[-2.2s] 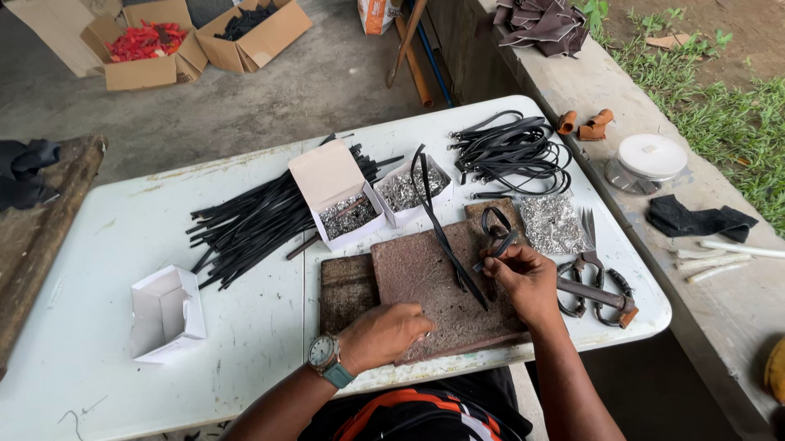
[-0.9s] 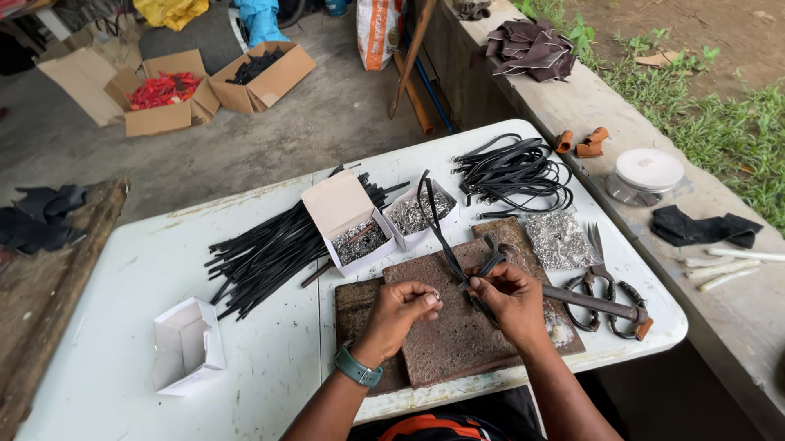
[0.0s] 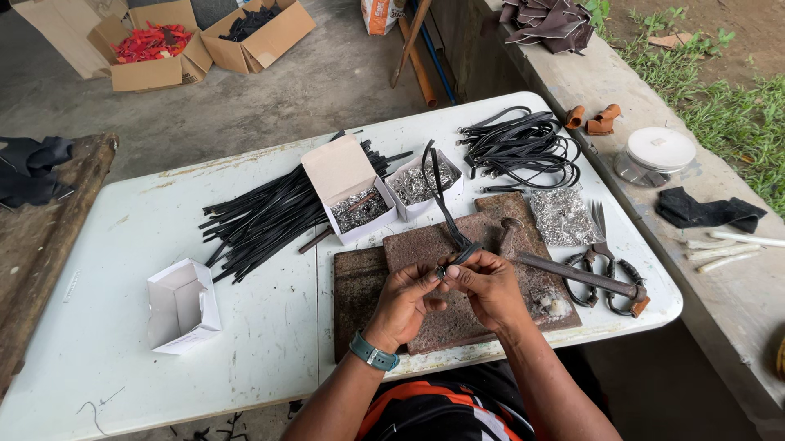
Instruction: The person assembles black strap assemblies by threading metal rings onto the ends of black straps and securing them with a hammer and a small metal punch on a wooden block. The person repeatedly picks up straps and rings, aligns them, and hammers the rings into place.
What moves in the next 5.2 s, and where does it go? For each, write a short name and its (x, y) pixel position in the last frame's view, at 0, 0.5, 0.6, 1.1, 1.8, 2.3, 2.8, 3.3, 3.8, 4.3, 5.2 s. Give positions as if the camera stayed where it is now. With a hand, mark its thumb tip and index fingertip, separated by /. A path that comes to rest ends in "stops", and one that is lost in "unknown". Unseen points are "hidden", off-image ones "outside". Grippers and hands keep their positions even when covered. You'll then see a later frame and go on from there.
black strap: (464, 255) (468, 244) (466, 237) (482, 235) (449, 242) (483, 252) (472, 295) (441, 295) (406, 291) (392, 296) (410, 287)
small metal ring: (439, 273) (438, 272) (436, 267) (408, 243) (432, 281) (441, 288) (417, 324) (374, 313) hidden hidden hidden
left hand: (434, 276)/(437, 275) (437, 277)/(435, 272) (436, 273)/(432, 272) (408, 250)/(404, 243) (428, 287)/(425, 283) (441, 299)/(445, 282) (426, 331)/(426, 324) (371, 321)/(366, 316) (358, 332)/(362, 322) (351, 346)/(354, 322) (361, 340)/(360, 314)
right hand: (454, 269)/(454, 265) (446, 272)/(449, 269) (446, 267)/(448, 263) (468, 257)/(470, 251) (439, 289)/(443, 276) (446, 292)/(465, 270) (511, 300)/(509, 280) (485, 298)/(472, 288) (368, 201)/(382, 203) (372, 197)/(379, 206) (346, 199)/(348, 200)

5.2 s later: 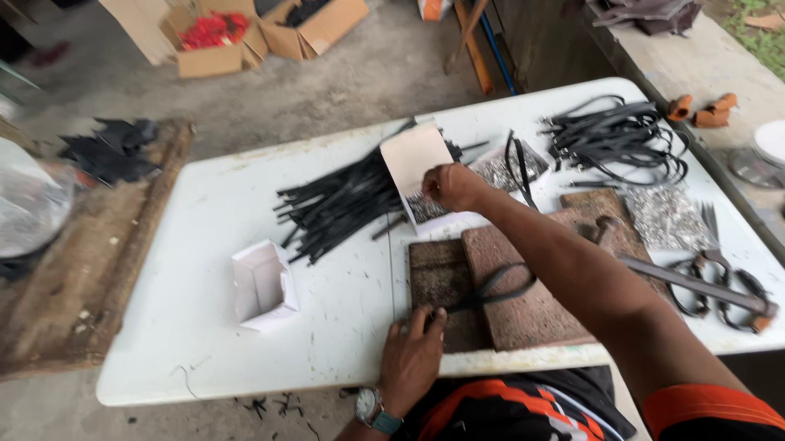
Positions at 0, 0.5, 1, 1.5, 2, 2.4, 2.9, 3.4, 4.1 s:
black strap: (497, 288) (510, 283) (508, 283) (506, 278) (502, 280) (530, 265) (493, 295) (497, 291) (483, 301)
claw hammer: (669, 276) (669, 276) (669, 276) (669, 276) (669, 276) (669, 276) (663, 285) (658, 262) (496, 251)
small metal punch: (388, 227) (388, 227) (388, 227) (388, 227) (397, 242) (405, 215) (428, 301) (431, 311) (435, 311)
left hand: (443, 339)/(441, 311) (441, 339)/(436, 321) (440, 342)/(435, 321) (438, 343)/(434, 322) (401, 259)/(393, 246) (410, 221)/(407, 219) (439, 312)/(437, 300) (445, 322)/(440, 313) (444, 322)/(436, 313)
right hand: (427, 192)/(428, 193) (443, 314)/(446, 316) (444, 312)/(442, 311) (442, 312)/(442, 310) (445, 317)/(440, 304) (482, 303)/(464, 279) (610, 285)/(612, 259) (667, 278)/(677, 272) (519, 299)/(519, 280)

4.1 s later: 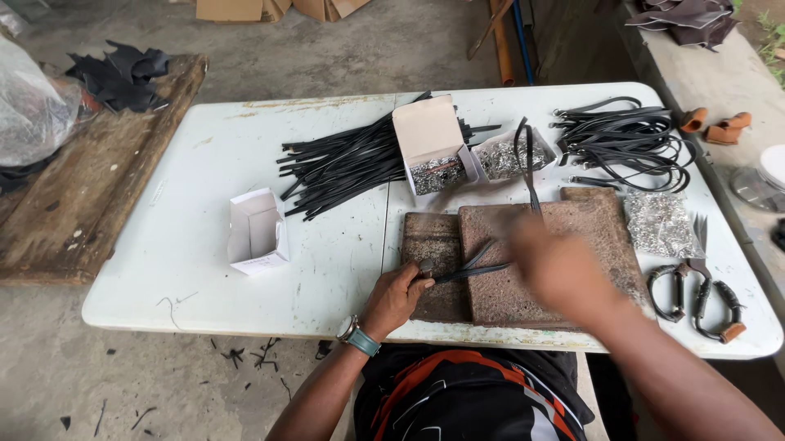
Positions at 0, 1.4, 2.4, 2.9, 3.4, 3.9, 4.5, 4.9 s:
black strap: (472, 267) (483, 298) hidden hidden hidden hidden hidden hidden
black strap: (532, 194) (532, 194) (532, 194) (532, 194) (539, 210) (538, 205) (523, 192) (506, 186)
claw hammer: (493, 218) (714, 299) (664, 265) (690, 275) stops
small metal punch: (424, 268) (397, 188) stops
left hand: (431, 281)/(424, 272) (444, 301)/(449, 289) (461, 287)/(456, 273) (524, 265)/(517, 267) (558, 260)/(537, 262) (556, 273)/(538, 284) (502, 259)/(495, 257) (513, 248)/(513, 252)
right hand: (507, 267)/(510, 250) (518, 316)/(506, 299) (656, 275)/(654, 254) (661, 211)/(656, 210) (657, 211)/(661, 213) (660, 220)/(661, 215) (616, 250)/(608, 245) (556, 276)/(547, 269)

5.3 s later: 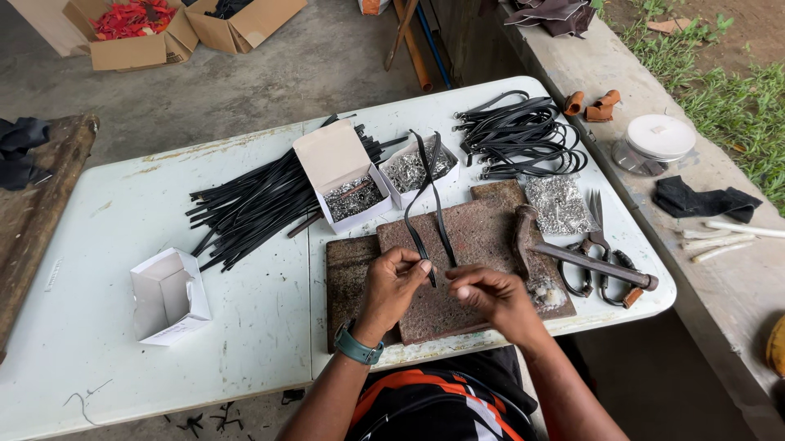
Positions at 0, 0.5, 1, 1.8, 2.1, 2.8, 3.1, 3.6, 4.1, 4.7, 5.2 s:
black strap: (413, 201) (395, 207) (403, 201) (404, 209) (432, 210) (465, 195) (474, 222) (534, 199) (525, 194) (511, 203) (505, 210)
handful of metal rings: hidden hidden hidden hidden hidden hidden hidden hidden hidden (431, 171) (410, 164)
left hand: (428, 264)/(425, 263) (424, 263)/(425, 254) (435, 265)/(426, 263) (429, 260)/(442, 243) (442, 205)/(450, 193) (431, 220)/(434, 226) (457, 263)/(457, 263) (414, 170)/(413, 169) (417, 178)/(415, 180) (422, 177)/(423, 178) (417, 158)/(416, 159)
right hand: (460, 293)/(453, 290) (445, 288)/(438, 286) (438, 287)/(441, 283) (456, 275)/(450, 269) (491, 256)/(487, 252) (517, 215)/(519, 204) (461, 255)/(460, 249) (503, 244)/(503, 239) stops

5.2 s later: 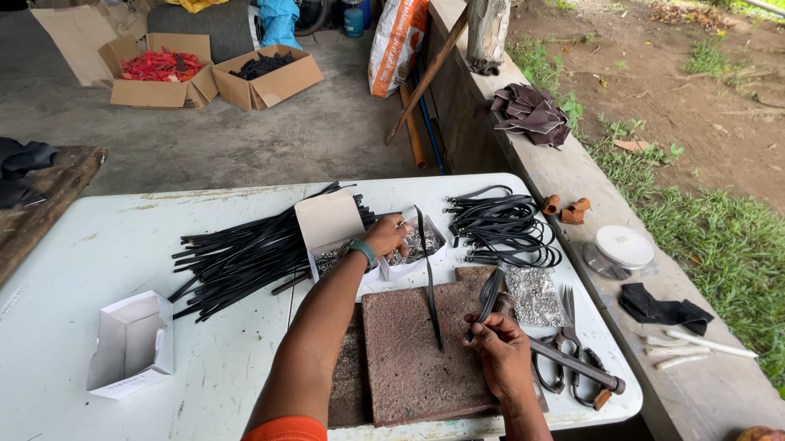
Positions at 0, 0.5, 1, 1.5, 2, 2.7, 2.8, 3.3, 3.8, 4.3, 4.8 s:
black strap: (488, 299) (484, 299) (474, 305) (478, 303) (473, 298) (466, 297) (462, 297) (466, 296) (445, 288) (441, 300) (445, 304)
small metal ring: hidden hidden hidden (422, 318) (431, 333) (425, 325) (425, 324) (420, 329) (413, 324) (418, 332) (418, 341)
handful of metal rings: (401, 232) (404, 274) (405, 340) stops
left hand: (409, 227)/(407, 228) (417, 268)/(414, 266) (398, 328)/(399, 327) (412, 325)/(412, 329) (425, 334)/(424, 326) (416, 330)/(414, 318) (417, 329)/(414, 316) (420, 337)/(418, 327) (410, 331)/(404, 329) (414, 340)/(410, 335) (413, 347)/(412, 343)
right hand: (480, 325)/(479, 321) (477, 323)/(477, 318) (462, 331)/(463, 327) (464, 326)/(465, 323) (456, 321)/(456, 314) (442, 323)/(444, 317) (439, 322)/(441, 315) (432, 325)/(433, 318) (431, 322)/(432, 316) (432, 329)/(430, 323) (431, 335)/(430, 327)

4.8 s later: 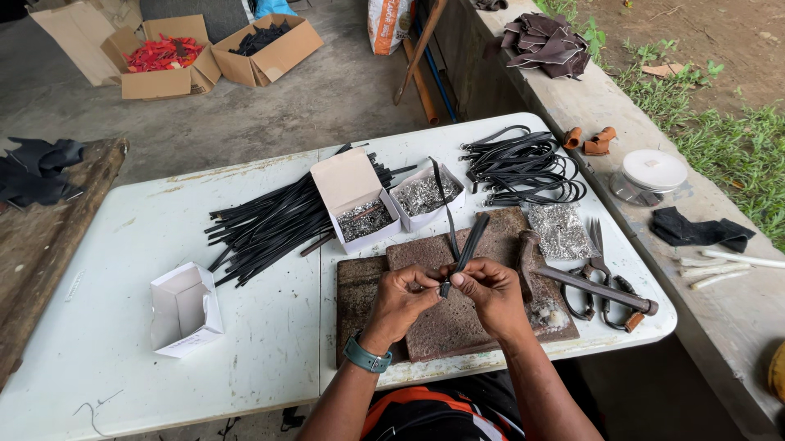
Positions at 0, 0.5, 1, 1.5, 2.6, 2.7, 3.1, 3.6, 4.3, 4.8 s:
black strap: (467, 249) (470, 244) (459, 250) (474, 242) (525, 291) (530, 304) (536, 298) (517, 273) (465, 280) (500, 299)
left hand: (440, 292)/(438, 289) (439, 291)/(436, 289) (440, 295)/(435, 294) (447, 285)/(446, 277) (451, 303)/(454, 293) (454, 305)/(458, 296) (450, 306)/(455, 300) (452, 308)/(453, 295) (426, 293)/(426, 285) (427, 339)/(431, 338)
right hand: (456, 279)/(455, 272) (454, 278)/(453, 272) (450, 299)/(449, 295) (460, 281)/(461, 270) (460, 304)/(465, 297) (461, 304)/(467, 296) (462, 313)/(468, 303) (460, 300)/(477, 285) (499, 282)/(500, 278) (463, 355)/(455, 323)

